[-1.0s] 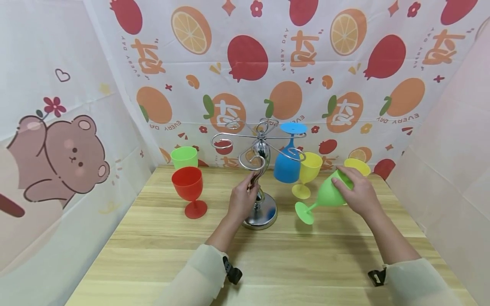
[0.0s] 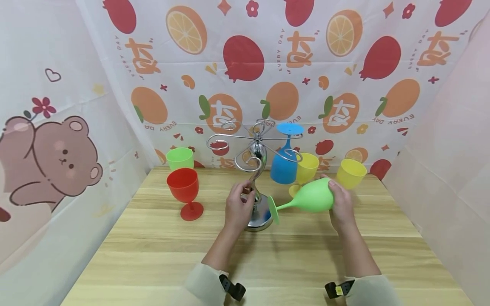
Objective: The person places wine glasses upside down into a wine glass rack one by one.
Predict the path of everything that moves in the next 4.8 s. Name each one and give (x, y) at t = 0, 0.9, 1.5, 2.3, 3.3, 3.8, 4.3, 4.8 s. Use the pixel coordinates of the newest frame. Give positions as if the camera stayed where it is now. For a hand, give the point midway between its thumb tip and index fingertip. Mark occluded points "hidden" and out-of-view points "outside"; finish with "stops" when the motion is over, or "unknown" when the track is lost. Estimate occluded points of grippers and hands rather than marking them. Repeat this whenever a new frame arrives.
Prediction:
green plastic wine glass: (309, 198) (300, 200) (294, 200) (291, 200) stops
left hand: (241, 188) (256, 194) (267, 203) (271, 203) stops
right hand: (314, 179) (305, 183) (299, 186) (293, 191) (287, 194) (287, 194) (291, 190) (283, 193)

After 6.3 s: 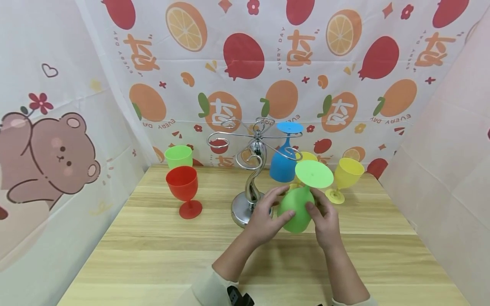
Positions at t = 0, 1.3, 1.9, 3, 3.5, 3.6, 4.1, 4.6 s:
green plastic wine glass: (299, 202) (302, 178) (294, 175) (284, 172) (284, 178) stops
left hand: (280, 199) (279, 176) (273, 172) (262, 171) (260, 177) stops
right hand: (294, 195) (300, 169) (291, 164) (277, 163) (275, 167) stops

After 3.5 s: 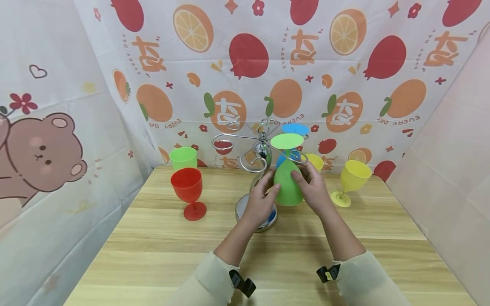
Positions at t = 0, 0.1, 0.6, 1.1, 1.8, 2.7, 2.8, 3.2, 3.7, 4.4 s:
right hand: (280, 166) (280, 166) (279, 167) (281, 168) (286, 172) stops

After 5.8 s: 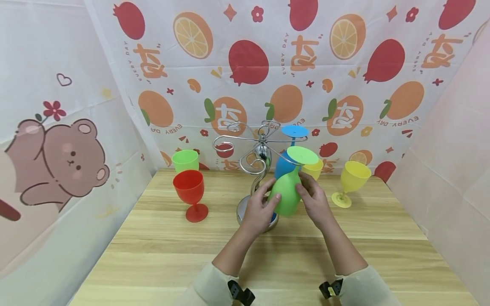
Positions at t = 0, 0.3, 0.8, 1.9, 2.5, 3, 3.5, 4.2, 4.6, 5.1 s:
left hand: (265, 185) (265, 186) (265, 186) (249, 181) (245, 158) (246, 146) (249, 144) stops
right hand: (285, 178) (285, 178) (286, 179) (287, 173) (288, 168) (288, 162) (289, 161) (290, 160) (291, 158) (294, 155)

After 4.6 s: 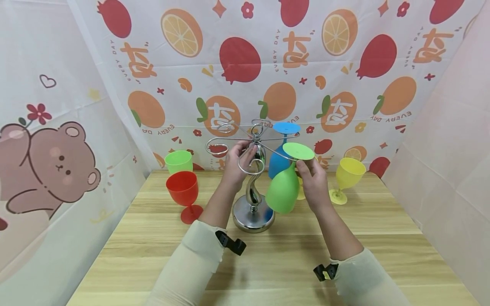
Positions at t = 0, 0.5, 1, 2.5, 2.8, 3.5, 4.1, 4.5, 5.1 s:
green plastic wine glass: (286, 184) (288, 181) (289, 174) (283, 163) (282, 160) stops
right hand: (285, 156) (287, 153) (289, 149) (283, 137) (279, 135) (277, 133) (288, 134) (307, 143) (325, 158)

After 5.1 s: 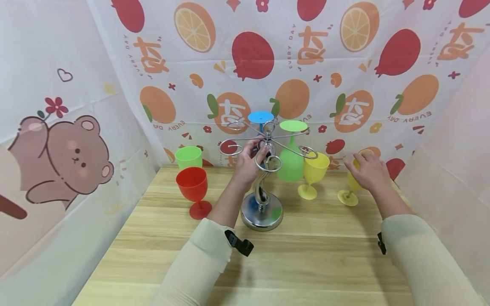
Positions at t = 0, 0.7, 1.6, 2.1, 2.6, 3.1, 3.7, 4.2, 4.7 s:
yellow plastic wine glass: (355, 181) (354, 181) (355, 182) (354, 182) (351, 189) (344, 193) (337, 195) (319, 199) (311, 201)
left hand: (254, 143) (254, 142) (250, 144) (249, 149) (249, 152) (249, 155) (248, 167) (254, 181) (264, 189)
right hand: (338, 158) (339, 162) (341, 162) (341, 163) (340, 170) (346, 170) (343, 174) (324, 179) (314, 181)

